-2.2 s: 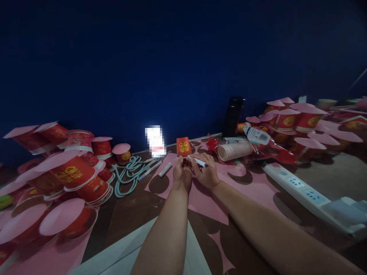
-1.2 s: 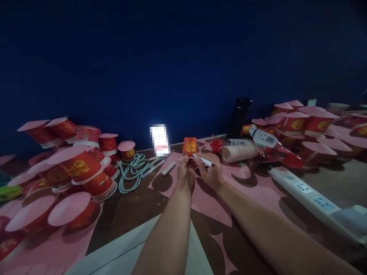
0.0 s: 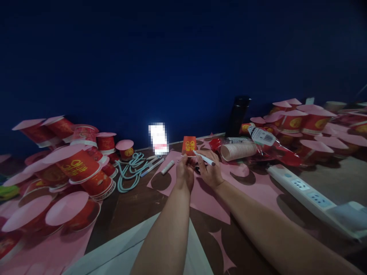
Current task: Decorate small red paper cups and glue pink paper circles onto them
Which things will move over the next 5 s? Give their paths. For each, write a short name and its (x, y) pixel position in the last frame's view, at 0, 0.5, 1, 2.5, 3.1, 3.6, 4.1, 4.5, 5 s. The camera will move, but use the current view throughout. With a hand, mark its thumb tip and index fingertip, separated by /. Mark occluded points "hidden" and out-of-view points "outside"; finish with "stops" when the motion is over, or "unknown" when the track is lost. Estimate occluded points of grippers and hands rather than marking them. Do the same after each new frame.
left hand: (186, 155)/(187, 153) (186, 154)/(187, 154) (187, 154)/(187, 154) (191, 154)/(192, 156) (191, 155)/(194, 157) (192, 155)/(193, 157) (185, 154)/(186, 153) stops

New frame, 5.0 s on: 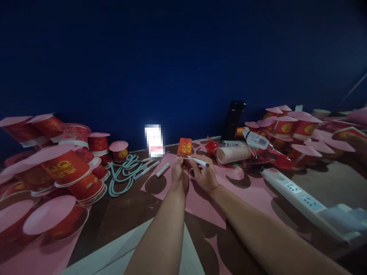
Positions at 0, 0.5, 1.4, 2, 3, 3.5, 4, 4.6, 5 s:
left hand: (182, 158)/(183, 158) (181, 157)/(182, 157) (182, 156)/(182, 158) (182, 157)/(183, 158) (181, 156)/(183, 154) (181, 156)/(182, 156) (181, 155)/(183, 155) (184, 155)/(186, 156) (189, 155)/(188, 157)

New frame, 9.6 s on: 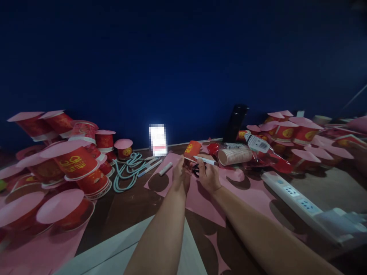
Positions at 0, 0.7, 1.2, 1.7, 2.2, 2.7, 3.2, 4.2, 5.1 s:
red paper cup with gold print: (192, 151) (191, 151) (191, 151) (194, 151) (202, 151) (193, 149) stops
left hand: (183, 155)/(186, 155) (183, 155)/(184, 154) (183, 155)/(184, 154) (186, 156)/(186, 155) (200, 159)/(199, 156) (193, 158)/(191, 154) stops
right hand: (200, 160)/(196, 157) (199, 161)/(195, 158) (200, 161)/(197, 158) (203, 155)/(206, 152) (205, 155)/(209, 151) (201, 160)/(197, 156) (199, 161)/(195, 158) (200, 160)/(196, 158) (203, 158)/(198, 154)

